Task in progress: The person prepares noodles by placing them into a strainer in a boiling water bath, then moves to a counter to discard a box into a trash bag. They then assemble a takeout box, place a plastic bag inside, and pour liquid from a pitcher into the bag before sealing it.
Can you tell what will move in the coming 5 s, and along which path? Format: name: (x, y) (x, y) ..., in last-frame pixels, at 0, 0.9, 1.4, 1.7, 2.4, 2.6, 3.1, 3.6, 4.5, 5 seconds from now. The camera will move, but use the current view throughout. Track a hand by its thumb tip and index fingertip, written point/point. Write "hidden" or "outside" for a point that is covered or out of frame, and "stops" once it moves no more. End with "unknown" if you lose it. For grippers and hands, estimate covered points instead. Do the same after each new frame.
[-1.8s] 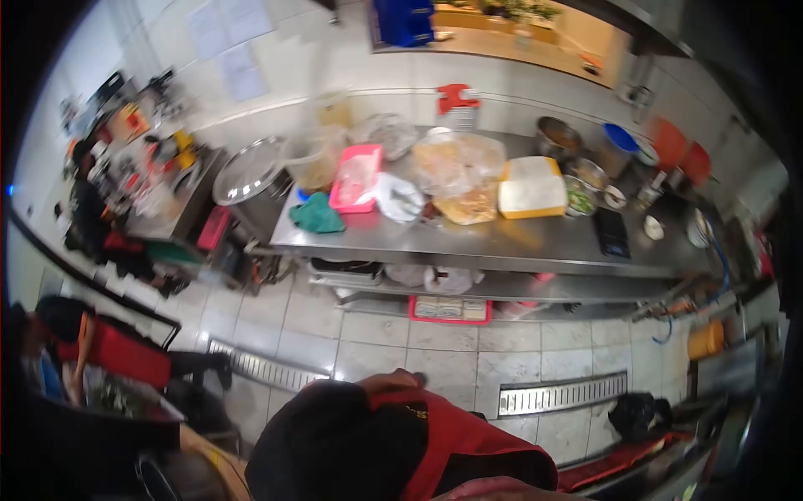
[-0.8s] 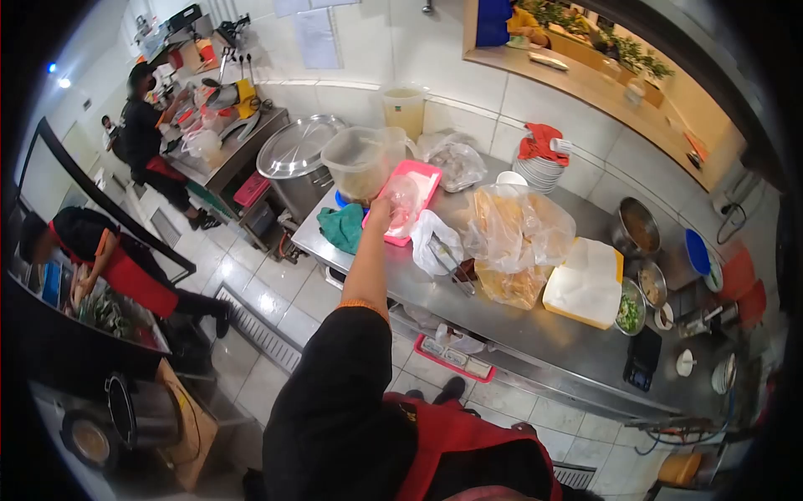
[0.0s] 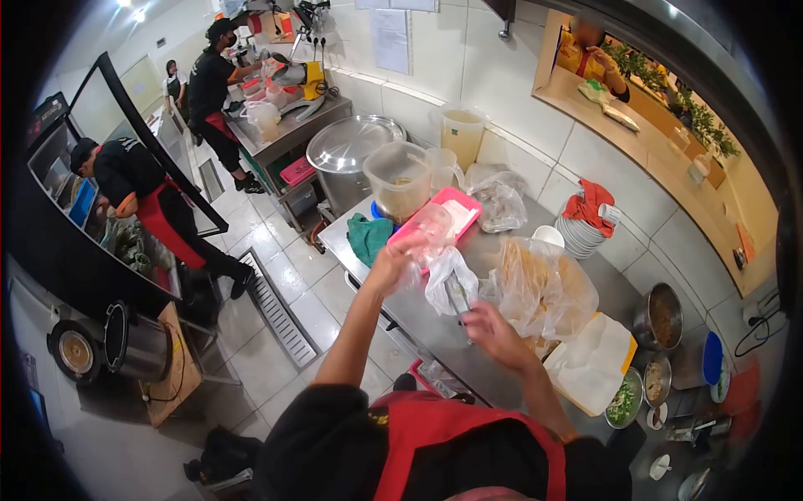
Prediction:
small clear plastic bag: (409, 269) (427, 251) (433, 242) (418, 238) (438, 251) (438, 253) (399, 256) (352, 262) (290, 239) (321, 185)
left hand: (418, 252)/(423, 240) (398, 261)/(404, 242) (420, 238)/(419, 231) (410, 243)/(406, 236) (426, 262)/(421, 264) (419, 255)/(414, 255) (389, 267)/(384, 265) (348, 284)/(355, 283) (280, 237)/(283, 231) (311, 188)/(316, 175)
right hand: (473, 335)/(471, 311) (465, 235)/(469, 233) (437, 252)/(446, 244) (423, 256)/(428, 244) (450, 262)/(455, 258) (446, 271)/(448, 266) (416, 267)/(419, 265) (376, 273)/(377, 269) (444, 164)/(443, 162) (454, 164)/(460, 168)

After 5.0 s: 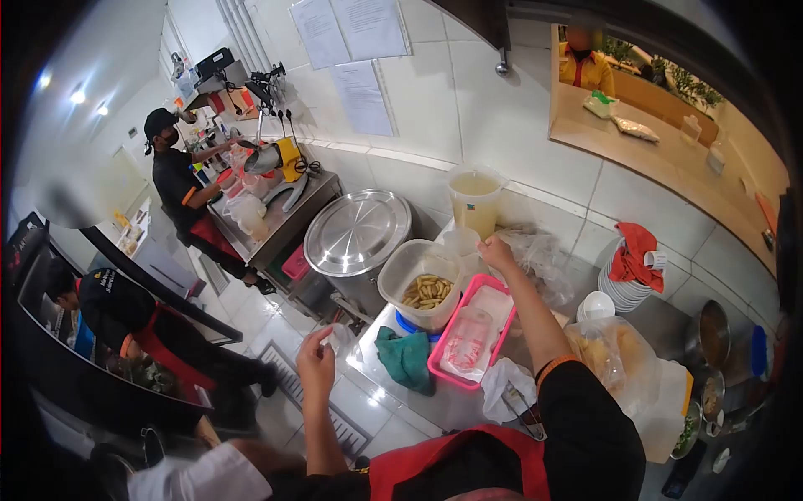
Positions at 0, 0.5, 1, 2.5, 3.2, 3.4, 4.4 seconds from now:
small clear plastic bag: (339, 341) (318, 318) (329, 253) (395, 210) (433, 192) stops
small translucent measuring cup: (462, 245) (484, 169) (450, 175) (446, 175) (438, 160) (442, 162) (440, 153)
left hand: (327, 348)/(328, 331) (317, 320)/(308, 306) (315, 251)/(320, 236) (386, 198)/(394, 192) (429, 177)/(437, 173) (431, 175)/(439, 170) (438, 177)/(442, 171)
right hand: (478, 247)/(486, 248) (507, 170)/(510, 178) (465, 175)/(467, 175) (468, 173)/(474, 175) (465, 146)/(474, 153) (459, 146)/(470, 150) (440, 142)/(446, 141)

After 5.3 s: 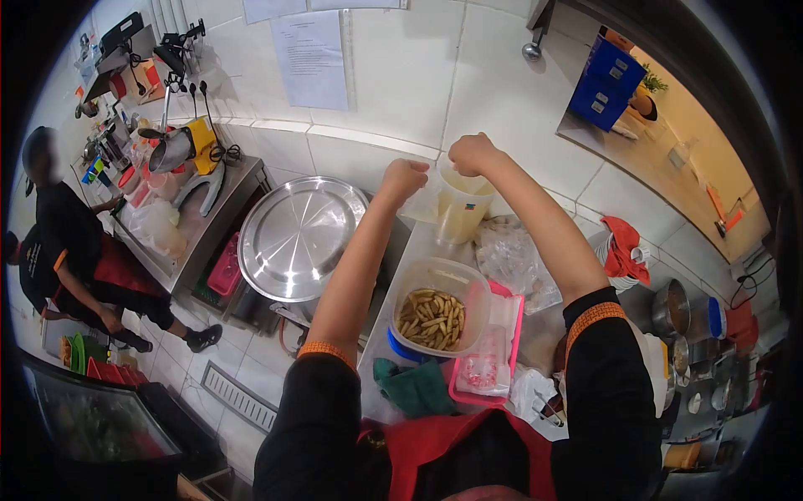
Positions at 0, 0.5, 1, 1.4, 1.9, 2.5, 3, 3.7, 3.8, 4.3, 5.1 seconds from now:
small clear plastic bag: (424, 198) (422, 196) (433, 195) (435, 193) (435, 194) (422, 198) (421, 194) (432, 187) (433, 186) (434, 189) (409, 180)
small translucent measuring cup: (462, 177) (470, 169) (477, 159) (474, 151) (468, 153) (461, 179) (473, 168) (481, 146) (480, 144) (468, 144) (454, 231)
left hand: (421, 181)/(425, 169) (422, 179)/(427, 166) (436, 173)/(439, 161) (441, 168)/(442, 160) (440, 171)/(444, 161) (424, 180)/(430, 167) (425, 177)/(427, 163) (434, 165)/(438, 150) (437, 165)/(440, 150) (439, 165)/(439, 163) (399, 153)/(406, 141)
right hand: (466, 164)/(464, 164) (477, 151)/(485, 153) (470, 132)/(480, 134) (456, 132)/(459, 133) (453, 128)/(450, 128) (458, 166)/(460, 162) (478, 148)/(484, 152) (463, 123)/(475, 125) (459, 122)/(470, 124) (456, 119)/(449, 117) (485, 233)/(484, 240)

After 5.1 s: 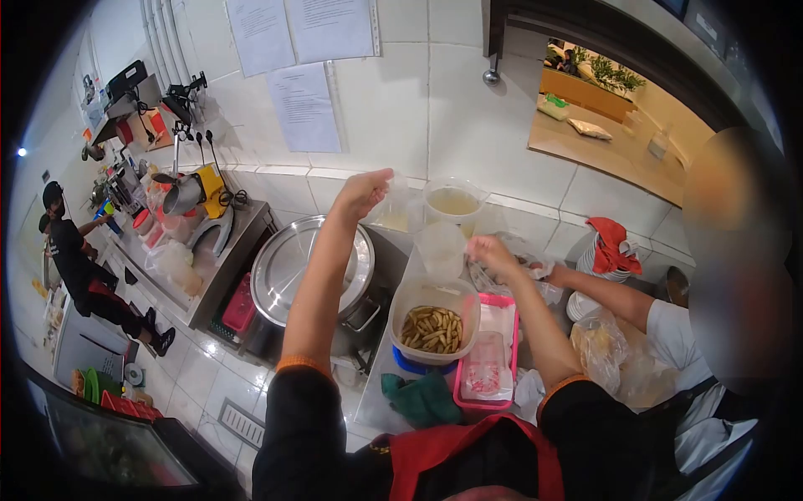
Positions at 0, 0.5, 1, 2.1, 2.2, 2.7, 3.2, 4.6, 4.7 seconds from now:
small clear plastic bag: (395, 207) (439, 210) (525, 302) (519, 347) (520, 349) (533, 347) (548, 367) (501, 422) (489, 435)
left hand: (385, 185)/(390, 174) (424, 186)/(433, 173) (510, 286)/(525, 273) (518, 331)/(508, 334) (521, 330)/(511, 332) (529, 328)/(522, 323) (552, 373)/(549, 372) (500, 414)/(492, 409) (483, 423)/(475, 418)
right hand: (468, 245)/(468, 252) (471, 262)/(470, 262) (537, 284)/(534, 289) (539, 334)/(537, 330) (542, 335)/(541, 329) (545, 338)/(547, 333) (572, 342)/(571, 338) (516, 409)/(517, 404) (494, 421)/(495, 414)

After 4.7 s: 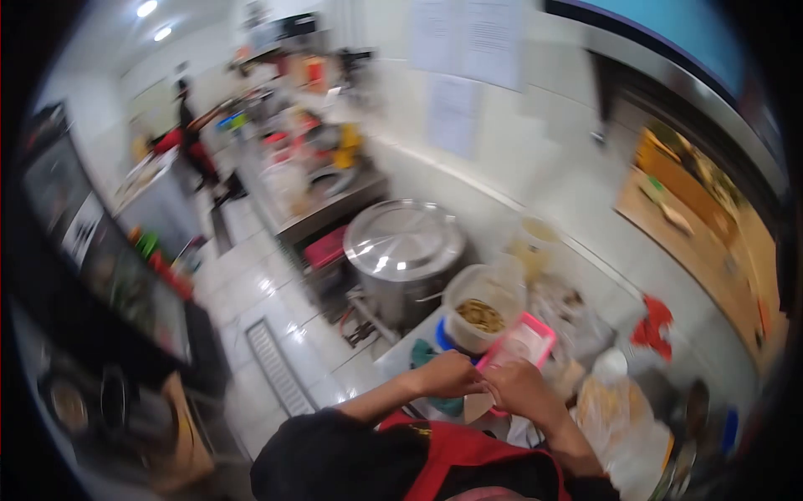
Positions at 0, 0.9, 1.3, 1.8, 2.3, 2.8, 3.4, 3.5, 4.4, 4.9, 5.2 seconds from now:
small clear plastic bag: (478, 401) (429, 400) (466, 397) (511, 399) (498, 415) (507, 421) (532, 416) (534, 414) (515, 404) (490, 400) (462, 407)
left hand: (479, 388)/(475, 383) (429, 390)/(434, 388) (459, 389)/(476, 385) (498, 385)/(505, 381) (499, 404)/(507, 390) (507, 411)/(510, 396) (526, 416)/(533, 403) (532, 414)/(536, 401) (515, 400)/(514, 396) (489, 395)/(493, 388) (464, 401)/(460, 395)
right hand: (489, 387)/(492, 382) (441, 386)/(439, 383) (473, 387)/(465, 384) (515, 374)/(515, 368) (511, 407)/(514, 406) (514, 429)/(517, 422) (531, 426)/(539, 424) (533, 425)/(542, 421) (523, 402)/(526, 398) (499, 394)/(503, 392) (468, 400)/(471, 400)

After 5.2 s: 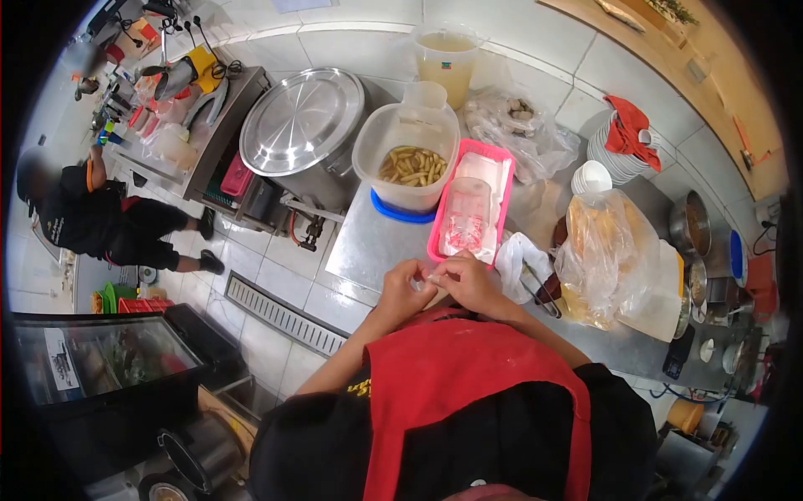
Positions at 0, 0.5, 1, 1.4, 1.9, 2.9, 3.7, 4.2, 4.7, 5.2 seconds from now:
small clear plastic bag: (434, 289) (424, 294) (428, 289) (430, 289) (430, 287) hidden hidden hidden (462, 292) (452, 285)
left hand: (433, 281)/(425, 276) (420, 285)/(415, 284) (422, 285)/(418, 281) (425, 285)/(423, 282) (424, 280)/(423, 276) (431, 274)/(422, 272) (392, 305)/(389, 304) (381, 324)/(386, 312) (448, 281)/(443, 282) (454, 242)/(460, 226)
right hand: (436, 280)/(441, 276) (430, 283)/(431, 279) (435, 278)/(435, 273) (435, 278)/(437, 274) (437, 279)/(439, 274) (434, 279)/(431, 272) (372, 307)/(369, 301) (379, 332)/(377, 327) (496, 272)/(488, 256) (482, 252)/(480, 247)

